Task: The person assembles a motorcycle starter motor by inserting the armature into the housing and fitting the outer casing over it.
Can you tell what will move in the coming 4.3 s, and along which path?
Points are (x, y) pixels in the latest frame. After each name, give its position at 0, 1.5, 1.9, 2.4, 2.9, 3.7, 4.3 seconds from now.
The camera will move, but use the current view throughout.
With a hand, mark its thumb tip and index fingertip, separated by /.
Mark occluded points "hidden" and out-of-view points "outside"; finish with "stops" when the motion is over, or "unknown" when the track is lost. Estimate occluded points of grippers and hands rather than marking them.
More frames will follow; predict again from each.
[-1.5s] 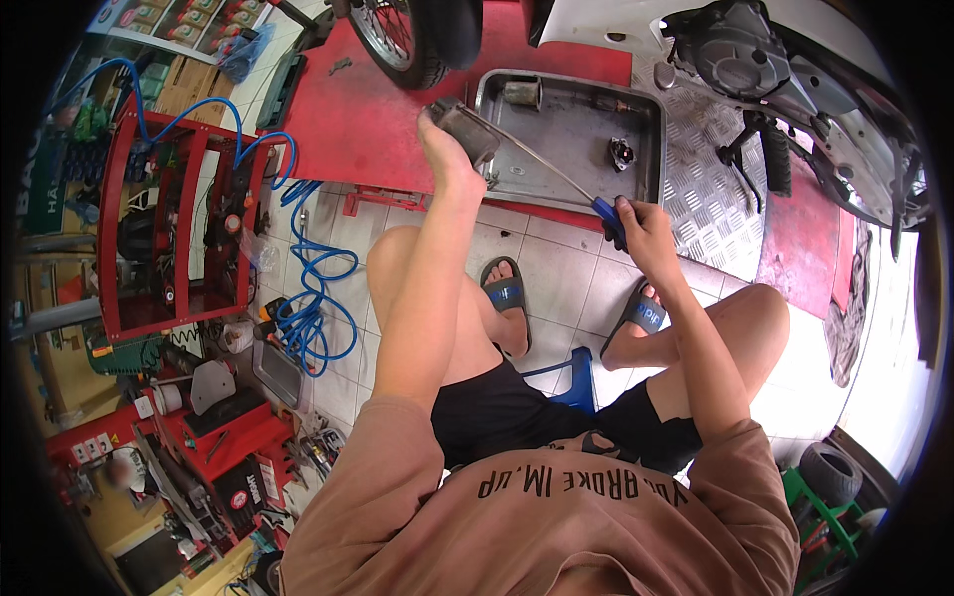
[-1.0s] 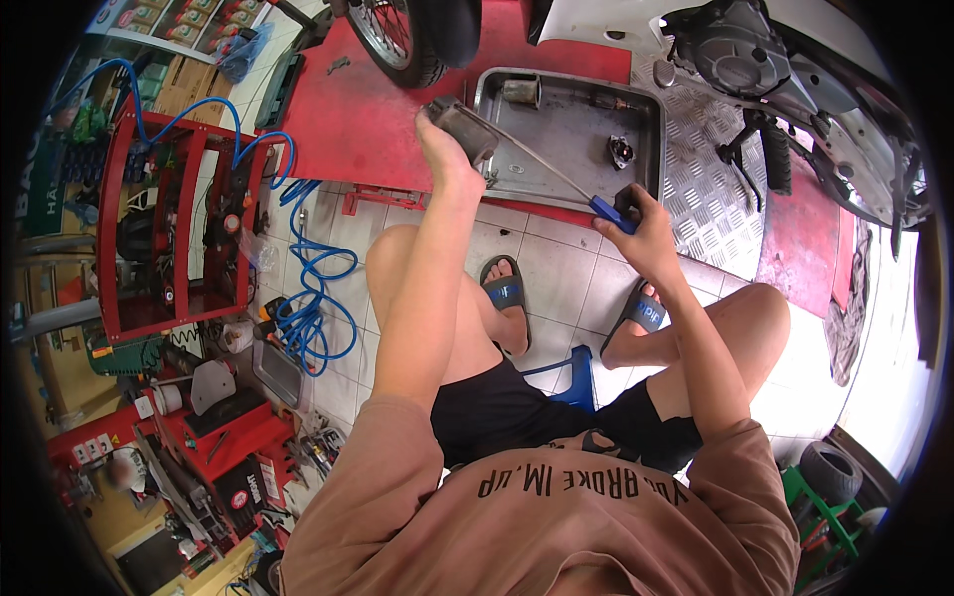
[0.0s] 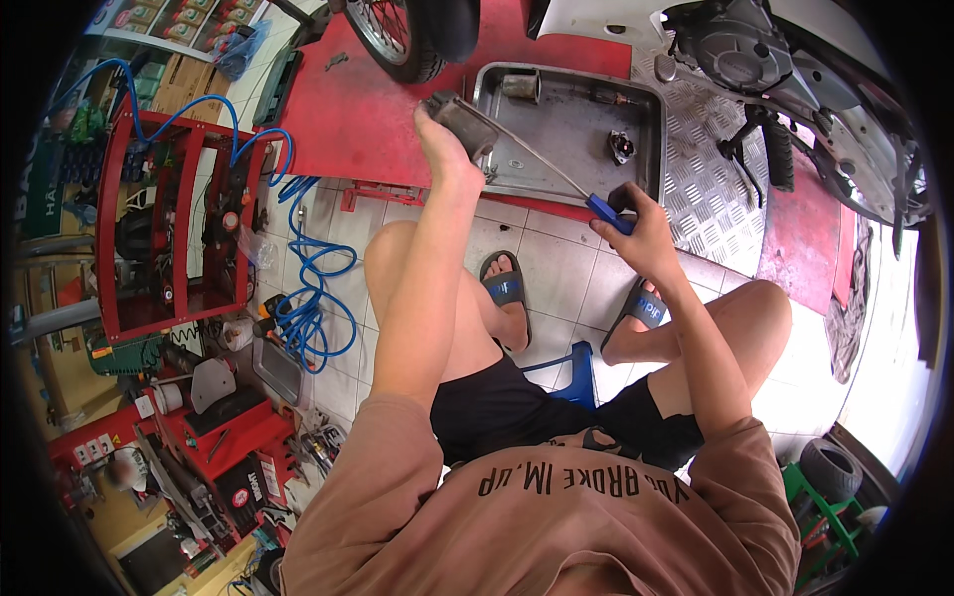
grey cylindrical starter motor: (462, 124) (464, 124) (458, 124) (459, 126) (462, 125) (463, 125) (425, 130)
long screwdriver with blue and black handle: (553, 170) (552, 169) (545, 177) (544, 184) (545, 187) (546, 189) (558, 204)
left hand: (417, 104)/(448, 96) (416, 102)/(442, 97) (413, 102)/(430, 98) (412, 102)/(430, 99) (413, 94)/(435, 102) (417, 92)/(433, 100) (373, 115)/(406, 110)
right hand: (600, 211)/(609, 208) (594, 214)/(609, 204) (590, 226)/(604, 215) (582, 234)/(590, 236) (579, 243)/(586, 240) (579, 232)/(594, 241) (585, 224)/(587, 211)

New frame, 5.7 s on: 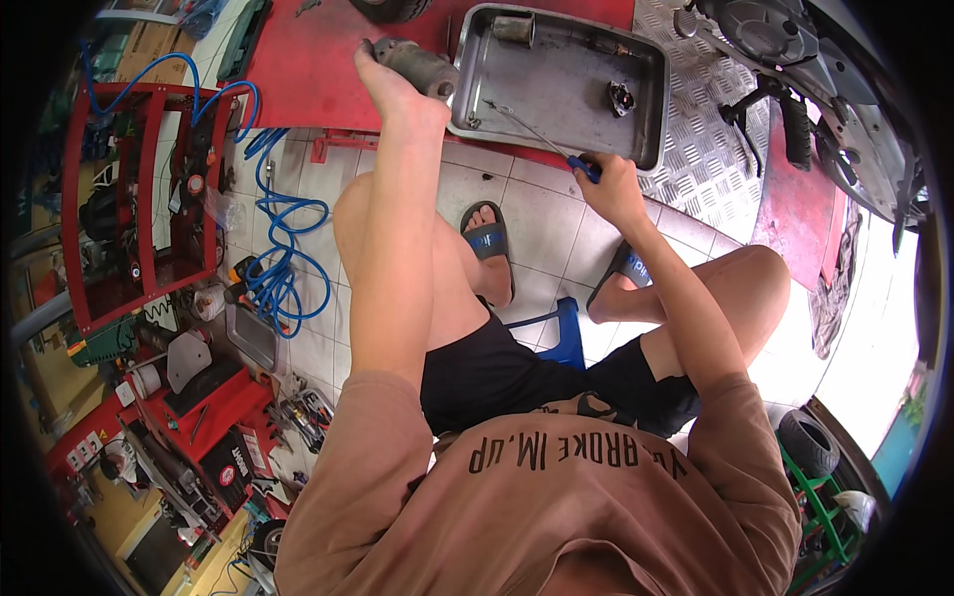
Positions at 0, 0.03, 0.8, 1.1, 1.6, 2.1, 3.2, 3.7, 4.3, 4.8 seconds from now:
long screwdriver with blue and black handle: (553, 146) (553, 146) (557, 146) (557, 146) (562, 147) (569, 152) (580, 158) (591, 152) stops
right hand: (579, 169)/(581, 157) (579, 169)/(581, 157) (585, 169)/(587, 158) (585, 168)/(586, 155) (592, 172)/(593, 159) (600, 175)/(602, 163) (614, 178)/(618, 167) (621, 175)/(623, 161) stops

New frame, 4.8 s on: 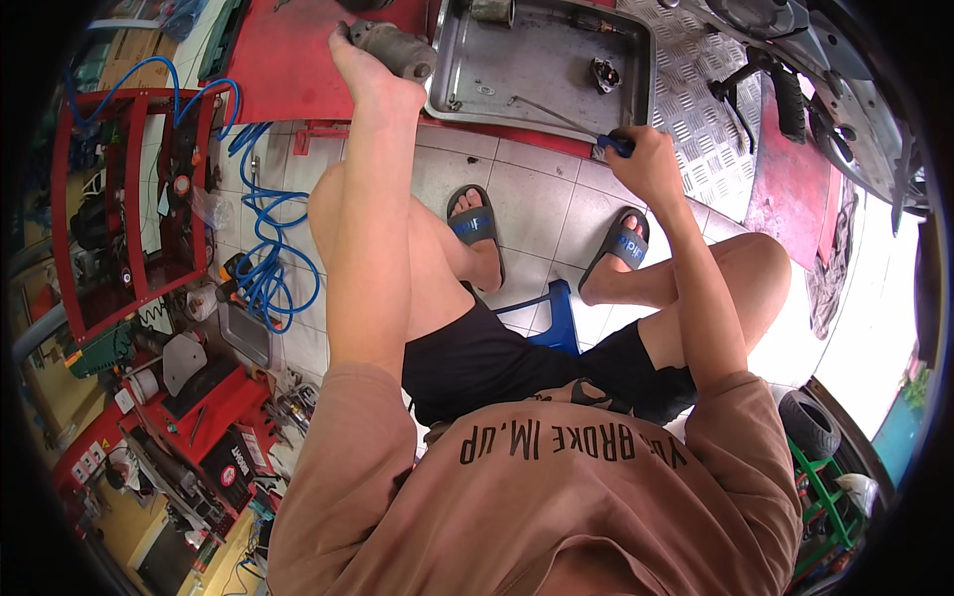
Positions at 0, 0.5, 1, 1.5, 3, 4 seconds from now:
long screwdriver with blue and black handle: (581, 130) (583, 133) (584, 135) (579, 136) (596, 123) (604, 135)
right hand: (613, 148)/(616, 133) (616, 151)/(619, 137) (618, 154)/(619, 140) (616, 155)/(619, 142) (632, 145)/(634, 130) (641, 152)/(644, 138)

